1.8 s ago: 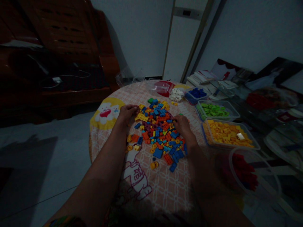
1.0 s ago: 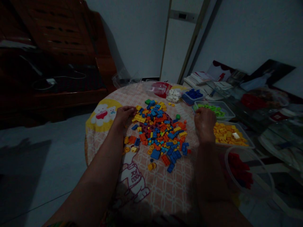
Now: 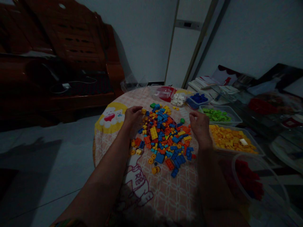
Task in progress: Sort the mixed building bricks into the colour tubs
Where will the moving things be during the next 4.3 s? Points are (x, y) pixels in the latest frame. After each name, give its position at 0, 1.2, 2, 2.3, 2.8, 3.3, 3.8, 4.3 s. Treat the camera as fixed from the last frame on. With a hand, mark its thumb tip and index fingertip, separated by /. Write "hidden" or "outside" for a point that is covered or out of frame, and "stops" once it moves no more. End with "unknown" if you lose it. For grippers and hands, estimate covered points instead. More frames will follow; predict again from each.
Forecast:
right hand: (190, 116)/(188, 115) (167, 127)/(163, 124) (179, 123)/(178, 121) (181, 124)/(180, 121) (171, 125)/(167, 126) (187, 125)/(184, 123) (175, 124)/(171, 124) (159, 133)/(154, 134)

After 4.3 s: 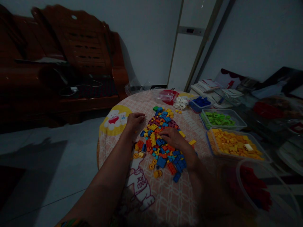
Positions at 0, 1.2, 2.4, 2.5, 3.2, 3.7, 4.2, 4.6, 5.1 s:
small light green brick: hidden hidden hidden hidden hidden hidden (184, 123) (219, 121) hidden
left hand: (145, 117)/(145, 116) (150, 126)/(150, 123) (149, 121)/(149, 120) (149, 121)/(148, 121) (149, 121)/(148, 121) (150, 121)/(148, 121) (149, 121)/(148, 120) (149, 121)/(148, 120) (147, 131)/(147, 127)
right hand: (161, 136)/(157, 137) (166, 133)/(166, 137) (148, 139)/(149, 141) (152, 137)/(151, 140) (166, 128)/(163, 130) (150, 138)/(150, 140) (185, 124)/(183, 126) (216, 119)/(214, 122) (173, 127)/(173, 128)

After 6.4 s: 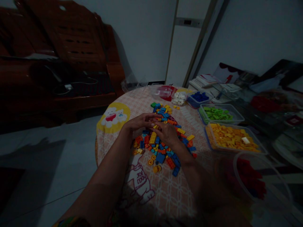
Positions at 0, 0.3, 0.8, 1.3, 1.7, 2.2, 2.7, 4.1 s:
pile of mixed building bricks: (162, 138) (161, 136) (165, 137) (167, 134) (168, 134) (166, 136) (169, 134) (165, 135)
long yellow brick: (153, 137) (153, 137) (153, 137) (153, 137) (153, 137) (160, 132) (157, 133) (161, 123)
left hand: (156, 126)/(162, 117) (152, 118)/(154, 113) (145, 112)/(145, 109) (120, 102)/(120, 101) (117, 103)/(118, 101) (118, 104)/(119, 102) stops
right hand: (154, 130)/(152, 124) (171, 121)/(171, 118) (210, 113)/(210, 105) (131, 162)/(128, 162) (139, 155)/(139, 159) (169, 127)/(165, 125) (139, 172)/(134, 174) (168, 133)/(165, 133)

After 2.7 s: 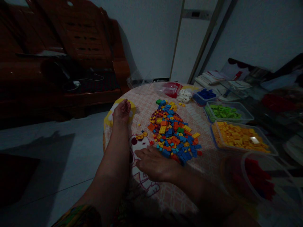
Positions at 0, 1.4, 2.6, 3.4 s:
long yellow brick: (162, 129) (166, 120) stops
right hand: (144, 166)/(140, 168) (173, 130)/(169, 130) (168, 126)/(168, 121) (166, 130)/(161, 127)

